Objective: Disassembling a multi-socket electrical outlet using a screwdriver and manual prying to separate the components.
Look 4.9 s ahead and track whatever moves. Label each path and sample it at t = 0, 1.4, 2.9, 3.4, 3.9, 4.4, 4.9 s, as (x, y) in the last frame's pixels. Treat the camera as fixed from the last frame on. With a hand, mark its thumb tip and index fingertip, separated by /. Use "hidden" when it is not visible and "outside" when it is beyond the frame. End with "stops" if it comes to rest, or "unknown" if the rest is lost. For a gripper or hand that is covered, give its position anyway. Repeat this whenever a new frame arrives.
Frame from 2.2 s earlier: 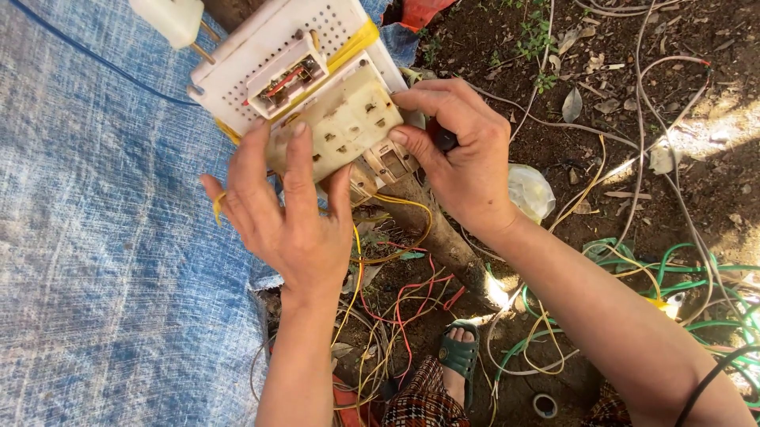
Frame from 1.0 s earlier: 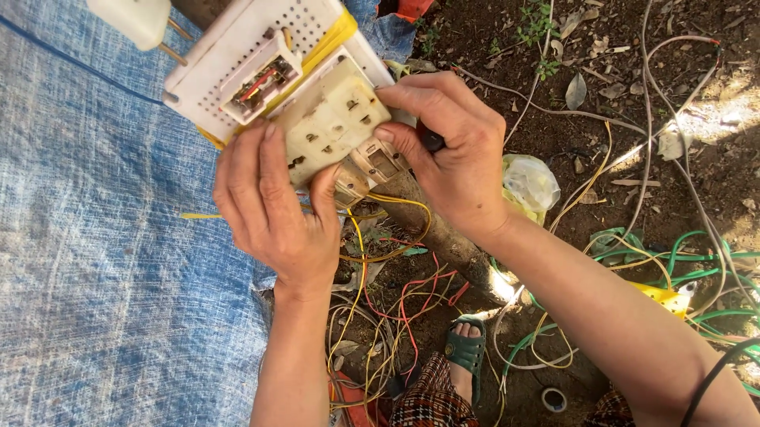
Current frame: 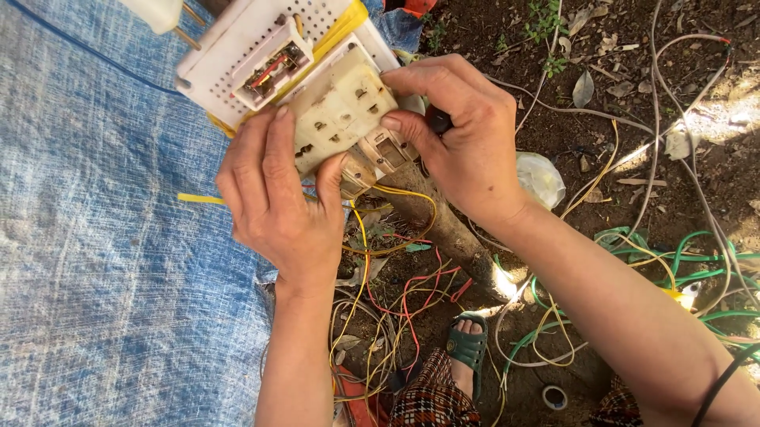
cream multi-socket cover plate: (336, 114) (307, 130) (318, 123) (316, 120) (322, 145) (345, 156) (361, 179)
black-handled screwdriver: (437, 120) hidden (402, 59) (427, 69) (479, 180) (452, 185) (447, 177)
left hand: (344, 142)/(287, 112) (331, 159)/(237, 122) (332, 152)/(259, 122) (324, 155)/(260, 115) (332, 186)/(269, 136) (361, 195)/(281, 152) (371, 208)/(324, 191)
right hand: (382, 123)/(385, 79) (353, 141)/(326, 52) (337, 82)/(331, 49) (364, 68)/(358, 59) (433, 181)/(425, 166) (410, 176)/(411, 127) (399, 181)/(400, 127)

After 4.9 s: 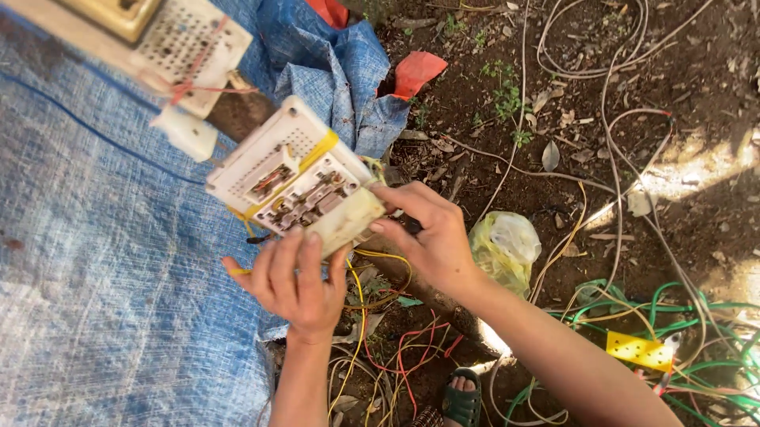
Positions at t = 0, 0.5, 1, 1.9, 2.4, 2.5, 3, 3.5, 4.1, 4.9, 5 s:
cream multi-socket cover plate: (343, 223) (331, 254) (321, 205) (312, 194) (316, 199) (317, 200) (313, 202) (310, 191) (305, 188) (314, 193) (316, 191)
black-handled screwdriver: (406, 221) (391, 249) hidden hidden hidden hidden hidden hidden hidden (384, 169) (389, 172)
left hand: (352, 245)/(316, 232) (341, 267)/(304, 270) (329, 223)/(279, 208) (326, 211)/(277, 184) (321, 218)/(279, 188) (313, 226)/(276, 200) (310, 231)/(272, 208) (308, 225)/(263, 198) (306, 222)/(262, 190) (309, 222)/(269, 199) (309, 224)/(271, 201)
right hand: (372, 224)/(370, 186) (359, 258)/(358, 224) (361, 208)/(347, 171) (350, 193)/(332, 158) (354, 193)/(335, 158) (354, 193)/(331, 158) (365, 204)/(339, 160) (356, 192)/(328, 146) (352, 191)/(320, 141) (350, 190)/(358, 170) (353, 192)/(363, 172)

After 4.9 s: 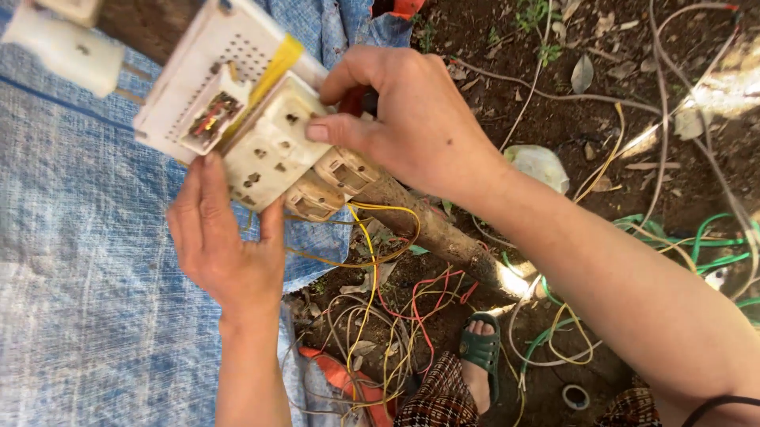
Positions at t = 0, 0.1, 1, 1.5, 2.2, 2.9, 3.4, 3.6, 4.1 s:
cream multi-socket cover plate: (274, 145) (277, 142) (278, 148) (276, 151) (296, 217) (374, 212) (392, 215) (383, 223) (366, 229)
black-handled screwdriver: (369, 103) (377, 107) (370, 111) (366, 111) (389, 206) (413, 197) (426, 196) (412, 203) (396, 211)
left hand: (280, 184)/(212, 157) (280, 186)/(216, 160) (286, 196)/(222, 161) (283, 197)/(216, 166) (284, 234)/(218, 195) (370, 261)/(366, 213) (401, 289)/(386, 247) (401, 296)/(391, 255) (398, 282)/(392, 266)
right hand: (323, 137)/(331, 108) (326, 141)/(338, 109) (333, 140)/(341, 117) (318, 145)/(339, 121) (349, 227)/(356, 211) (373, 200)/(365, 174) (405, 196)/(393, 169) (390, 209)/(377, 190) (369, 237)/(372, 225)

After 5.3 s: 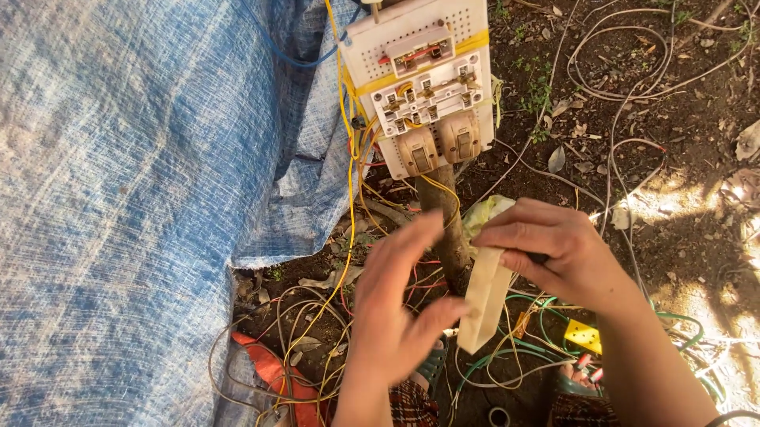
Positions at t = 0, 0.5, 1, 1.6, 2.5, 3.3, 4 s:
cream multi-socket cover plate: (484, 297) (468, 256) (462, 252) (454, 250) (446, 253) (451, 219) (455, 106)
black-handled screwdriver: (537, 257) (527, 257) (507, 265) (501, 266) hidden (545, 230) hidden
left hand: (473, 305)/(439, 220) (500, 287)/(473, 214) (496, 282)/(474, 228) (490, 276)/(466, 227) (472, 279)/(458, 236) (454, 240)/(428, 195) (430, 142)/(448, 83)
right hand: (494, 259)/(477, 243) (476, 265)/(469, 255) (461, 277)/(468, 272) (456, 267)/(453, 270) (433, 268)/(450, 279) (490, 243)/(498, 223) (490, 124)/(499, 62)

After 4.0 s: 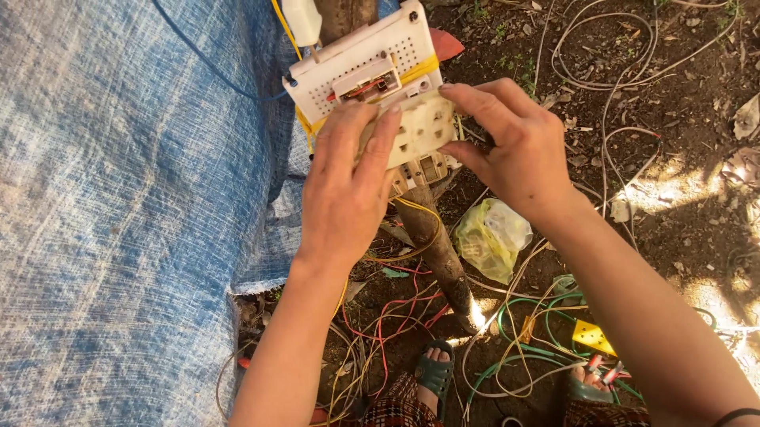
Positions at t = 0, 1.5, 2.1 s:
left hand: (390, 166)/(395, 111) (383, 175)/(368, 126) (383, 172)/(366, 130)

